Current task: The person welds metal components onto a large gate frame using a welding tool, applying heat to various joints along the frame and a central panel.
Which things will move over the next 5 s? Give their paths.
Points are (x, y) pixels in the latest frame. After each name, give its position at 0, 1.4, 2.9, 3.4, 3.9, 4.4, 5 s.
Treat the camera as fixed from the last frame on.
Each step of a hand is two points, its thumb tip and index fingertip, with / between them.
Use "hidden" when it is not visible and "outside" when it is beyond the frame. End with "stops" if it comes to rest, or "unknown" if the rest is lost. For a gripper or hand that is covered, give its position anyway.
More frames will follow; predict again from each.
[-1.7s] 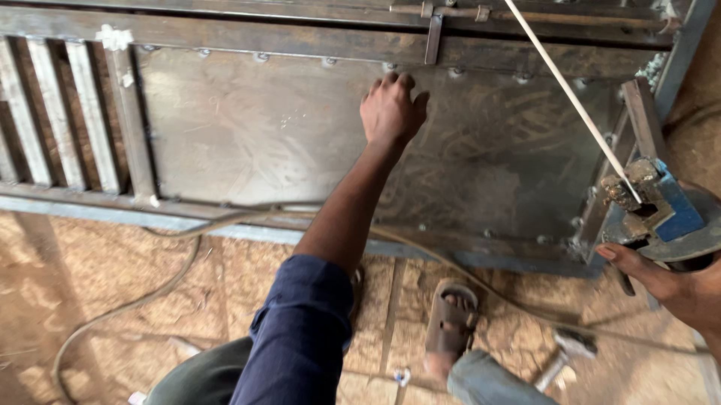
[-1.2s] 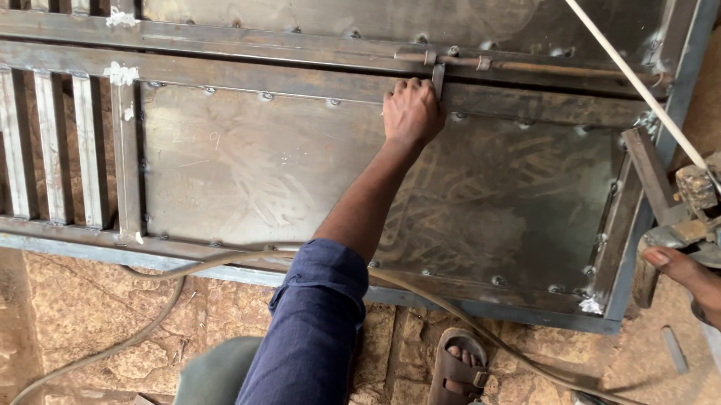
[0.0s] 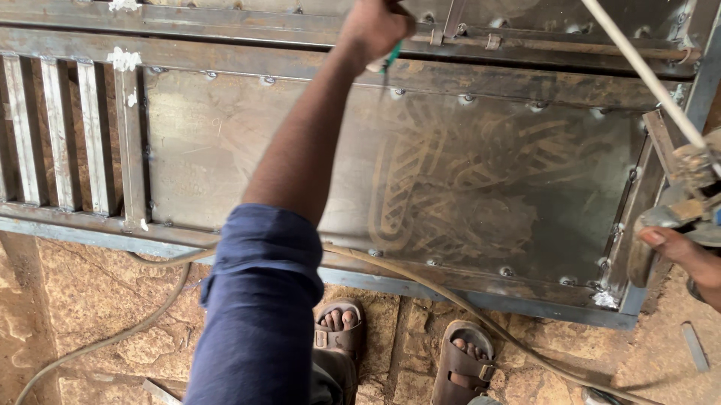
blue and black welding electrode holder with rod: (693, 202) (545, 223) stops
small tape measure with strap: (389, 56) (295, 130) (289, 129) stops
left hand: (409, 29)/(406, 21) (306, 97)/(317, 65) (301, 96)/(307, 64) (299, 99)/(302, 67) (308, 97)/(304, 64) stops
right hand: (604, 220)/(622, 234) (517, 258)/(549, 208) (532, 239)/(553, 195) (532, 238)/(553, 197) (533, 237)/(551, 197) (537, 234)/(554, 193) (539, 234)/(554, 192)

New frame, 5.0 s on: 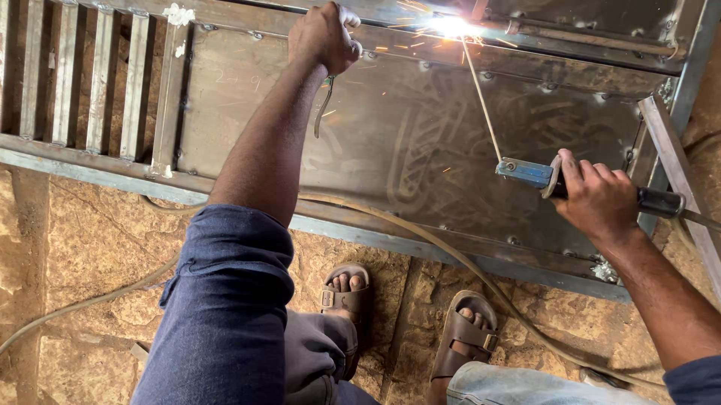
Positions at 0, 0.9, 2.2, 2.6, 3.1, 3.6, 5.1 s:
blue and black welding electrode holder with rod: (554, 179) (556, 177) (556, 173) (556, 172) (555, 172) (578, 193) (588, 185)
right hand: (549, 195)/(565, 151) (548, 188)/(566, 148) (543, 190)/(567, 148) (544, 188)/(565, 143) (543, 189)/(565, 147) (572, 211)/(592, 168) (583, 204)/(604, 158)

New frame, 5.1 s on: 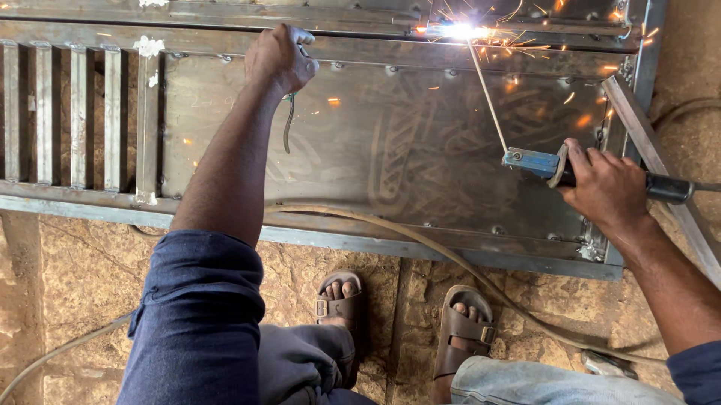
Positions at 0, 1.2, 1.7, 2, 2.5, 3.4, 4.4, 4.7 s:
blue and black welding electrode holder with rod: (560, 168) (561, 165) (563, 164) (563, 161) (559, 159) hidden (510, 169) (504, 164)
small tape measure with strap: (290, 96) (289, 96) (289, 96) (288, 98) (285, 98) (316, 70) (353, 76) (365, 77)
left hand: (311, 63)/(310, 41) (306, 66)/(309, 42) (308, 65)/(311, 42) (307, 66)/(310, 43) (296, 62)/(306, 40) (330, 50)/(338, 25) (365, 82)/(381, 56) (377, 85)/(395, 58)
right hand: (558, 187)/(571, 140) (554, 181)/(573, 137) (560, 178)/(575, 134) (548, 177)/(573, 135) (542, 178)/(568, 133) unknown

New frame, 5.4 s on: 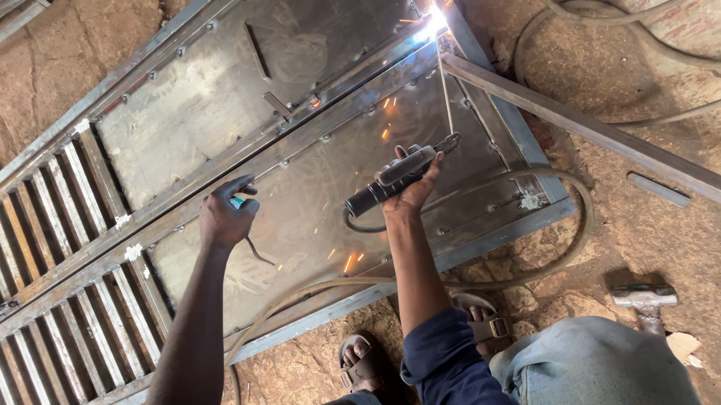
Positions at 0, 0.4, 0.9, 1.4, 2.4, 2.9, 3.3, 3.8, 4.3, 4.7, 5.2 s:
blue and black welding electrode holder with rod: (402, 174) (402, 175) (401, 176) (399, 175) (397, 173) (398, 172) (398, 174) (400, 164) (435, 49) (447, 65) (383, 135)
small tape measure with strap: (238, 204) (240, 203) (239, 202) (240, 202) (241, 201) (240, 201) (240, 203) (245, 201) (271, 123) (312, 156) (328, 169)
left hand: (249, 202)/(251, 177) (252, 201)/(252, 176) (252, 201)/(254, 175) (252, 201)/(254, 175) (253, 201)/(253, 175) (251, 200)/(253, 175) (251, 200)/(252, 176) (252, 181)/(251, 169) (265, 100)/(256, 96) (293, 132)/(293, 134) (309, 148)/(308, 146)
right hand: (444, 156)/(409, 149) (444, 156)/(406, 148) (442, 157)/(395, 147) (441, 157)/(393, 145) (439, 156)/(390, 144) (440, 153)/(395, 143) (440, 154)/(395, 144) (440, 138)/(387, 138) (424, 9)/(416, 43) (437, 82)/(448, 89) (382, 169)/(405, 134)

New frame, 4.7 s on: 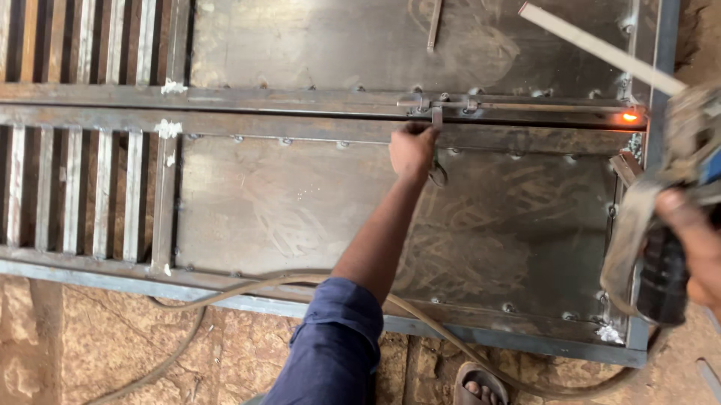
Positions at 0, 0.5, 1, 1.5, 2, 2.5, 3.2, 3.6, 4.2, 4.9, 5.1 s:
blue and black welding electrode holder with rod: (676, 191) (562, 212) (541, 203) (533, 199) (530, 198) (530, 196) stops
small tape measure with strap: (431, 161) (434, 184) hidden hidden hidden hidden hidden hidden hidden hidden hidden
left hand: (433, 127)/(426, 127) (434, 152)/(430, 147) (434, 169)/(435, 141) (436, 171)/(433, 143) (438, 168)/(432, 141) (434, 167)/(432, 142) (436, 168)/(428, 152) (436, 170)/(432, 142) (437, 168)/(433, 142) (441, 164)/(435, 144) (440, 161)/(433, 144)
right hand: (655, 200)/(647, 207) (542, 246)/(581, 224) (520, 236)/(551, 213) (511, 232)/(544, 212) (507, 230)/(539, 208) (508, 231)/(541, 206) (510, 228)/(542, 206) (508, 227)/(541, 205) (511, 226)/(544, 202) (510, 225)/(541, 205) (508, 225)/(538, 204)

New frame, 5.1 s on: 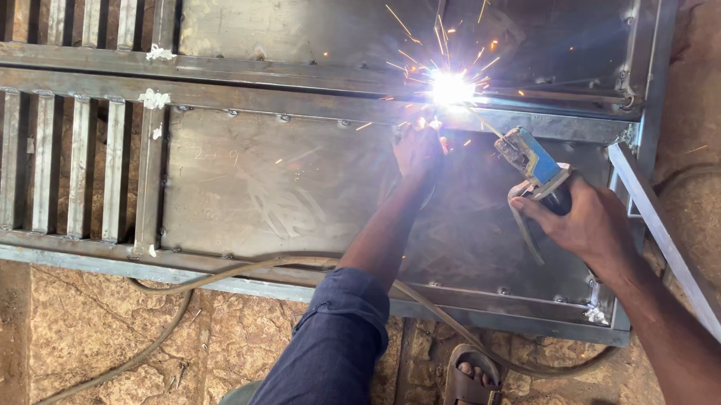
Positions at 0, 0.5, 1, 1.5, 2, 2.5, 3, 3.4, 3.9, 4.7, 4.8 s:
blue and black welding electrode holder with rod: (541, 172) (578, 164) (616, 166) (668, 276) (666, 291) (664, 304) (662, 316) (674, 309) (680, 286) (659, 213) (637, 212)
short flat metal bar: (440, 13) (440, 13) (440, 13) (440, 13) outside (444, 21) (391, 116) (447, 155) (449, 182) (451, 226) (451, 226)
left hand: (443, 142)/(436, 125) (449, 126)/(431, 122) (451, 123)/(428, 125) (431, 53)/(413, 48) (443, 20)/(429, 15) (418, 52)/(412, 39) (381, 133)/(378, 126) (432, 155)/(430, 152) (445, 166)/(432, 160) (449, 91)/(449, 85) (451, 74)/(450, 70)
right hand: (516, 205)/(545, 185) (546, 193)/(562, 177) (584, 184)/(595, 173) (650, 222)/(641, 227) (677, 256)/(648, 256) (688, 278)/(661, 280) (678, 263)/(656, 271) (702, 280)/(687, 286) (702, 302)/(678, 278) (638, 231)/(637, 222) (612, 234)/(615, 224)

